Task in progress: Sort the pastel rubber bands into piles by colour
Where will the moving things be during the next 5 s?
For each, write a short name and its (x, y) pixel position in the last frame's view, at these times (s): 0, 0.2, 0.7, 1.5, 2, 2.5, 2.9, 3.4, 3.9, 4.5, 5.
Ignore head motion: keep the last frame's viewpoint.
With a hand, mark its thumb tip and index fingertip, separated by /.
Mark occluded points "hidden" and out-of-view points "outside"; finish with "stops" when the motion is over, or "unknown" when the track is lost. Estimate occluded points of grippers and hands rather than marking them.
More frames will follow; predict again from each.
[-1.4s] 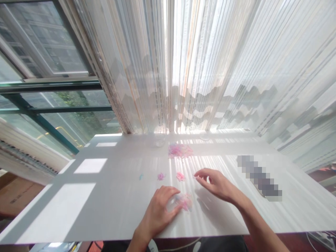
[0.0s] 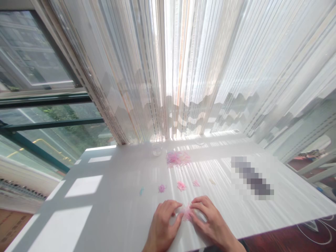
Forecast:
light pink rubber band: hidden hidden hidden hidden (192, 212) (190, 210) (188, 209) (186, 208) (185, 207) (181, 199) (183, 182)
pale yellow rubber band: hidden hidden hidden hidden hidden (191, 209) (191, 208) (191, 209) (191, 209) (191, 201) (184, 183)
left hand: (179, 213)/(183, 209) (178, 212)/(182, 208) (179, 211)/(183, 207) (179, 208)/(181, 205) (187, 213)/(188, 208) (187, 211)/(189, 213) (186, 211)/(186, 213) (184, 209)/(185, 212) (183, 206)/(184, 208) (179, 199)/(180, 200) (183, 183)/(183, 184)
right hand: (193, 213)/(190, 210) (193, 212)/(190, 211) (193, 209)/(189, 209) (195, 209)/(192, 211) (194, 212)/(191, 213) (194, 211)/(191, 213) (195, 211)/(192, 215) (194, 212)/(193, 215) (194, 213)/(192, 215) (195, 202)/(193, 206) (186, 185)/(185, 186)

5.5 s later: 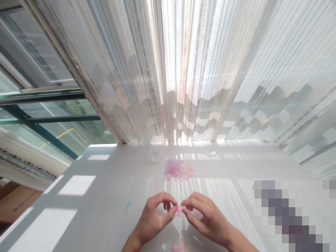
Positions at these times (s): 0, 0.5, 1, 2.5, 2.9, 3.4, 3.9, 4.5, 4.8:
light pink rubber band: (178, 206) (178, 204) (178, 205) (197, 205) (196, 210) hidden hidden hidden hidden
pale yellow rubber band: (181, 206) (182, 204) (181, 206) (201, 181) (200, 180) (201, 182) hidden hidden hidden
left hand: (176, 206)/(176, 208) (176, 206)/(176, 207) (176, 206)/(177, 207) (190, 203)/(194, 206) (181, 204)/(189, 202) outside/(174, 248) outside outside outside/(170, 246)
right hand: (185, 209)/(181, 209) (186, 207)/(181, 207) (185, 208)/(181, 209) (203, 181)/(203, 186) (202, 180)/(206, 187) (202, 182)/(206, 189) outside outside (182, 246)/(180, 247)

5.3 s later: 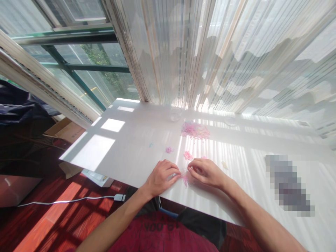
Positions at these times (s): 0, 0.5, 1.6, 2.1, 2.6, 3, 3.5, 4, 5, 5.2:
left hand: (179, 175)/(180, 175) (177, 174)/(179, 175) (175, 173)/(176, 173) (176, 174)/(177, 176) (175, 174)/(177, 175) (176, 175)/(178, 173) (190, 178)/(191, 176) (191, 179)/(192, 177) stops
right hand: (190, 169)/(188, 172) (195, 171)/(193, 175) (199, 180)/(198, 179) (199, 179)/(198, 178) (200, 178)/(199, 177) (200, 178)/(198, 178) (199, 182)/(196, 179) (201, 182)/(197, 179) (204, 181)/(200, 180) (204, 181)/(200, 180)

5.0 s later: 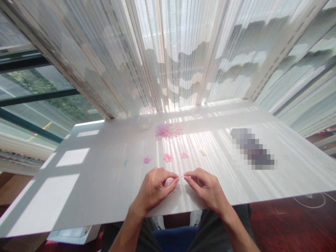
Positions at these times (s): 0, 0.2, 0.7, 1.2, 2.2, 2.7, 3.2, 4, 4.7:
light pink rubber band: (181, 177) (180, 178) (177, 177) (163, 164) (185, 153) (184, 155) hidden hidden hidden
left hand: (176, 179)/(178, 179) (175, 178)/(177, 179) (174, 179)/(176, 178) (160, 166)/(162, 166) (182, 153)/(184, 153) (169, 163)/(173, 161) (168, 185)/(169, 179) (170, 188)/(171, 182) (166, 183)/(168, 181)
right hand: (187, 178)/(183, 178) (187, 178)/(183, 178) (187, 180)/(184, 179) (186, 179)/(184, 180) (188, 179)/(184, 181) (187, 179)/(184, 181) (183, 182)/(181, 182) (181, 186)/(180, 188) (175, 183)/(175, 184)

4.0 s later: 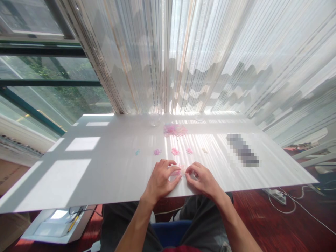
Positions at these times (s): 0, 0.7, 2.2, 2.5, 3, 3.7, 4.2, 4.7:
pale yellow rubber band: hidden hidden (181, 167) (182, 168) (182, 170) (182, 170) (183, 171) (192, 163)
left hand: (179, 175)/(181, 170) (177, 170)/(179, 169) stops
right hand: (188, 174)/(187, 176) (185, 170)/(184, 172) (186, 169)/(183, 170) (185, 170)/(183, 171) (185, 172)/(181, 172) (185, 172)/(183, 173) (185, 172)/(184, 173) (195, 163)/(194, 164)

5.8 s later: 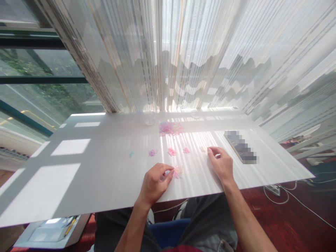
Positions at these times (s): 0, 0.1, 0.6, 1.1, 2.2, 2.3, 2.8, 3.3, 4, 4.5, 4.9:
light pink rubber band: hidden hidden hidden (176, 171) (177, 170) (177, 170) (177, 171) (175, 170) (175, 158) (190, 146) (190, 146)
left hand: (172, 171)/(174, 171) (172, 171)/(175, 170) (174, 175)/(176, 170) (174, 173)/(175, 173) (173, 173)/(175, 172) (173, 173)/(175, 171) (174, 173)/(175, 172) (172, 171)/(175, 171) (171, 160)/(173, 159) (189, 147)/(189, 148) (186, 146)/(189, 147)
right hand: (209, 149)/(207, 151) (206, 152)/(204, 153) (183, 175)/(181, 173) (178, 173)/(178, 173) (181, 172)/(178, 171) (181, 171)/(179, 171) (182, 170)/(179, 171) (182, 170)/(180, 171) (184, 170)/(183, 173) stops

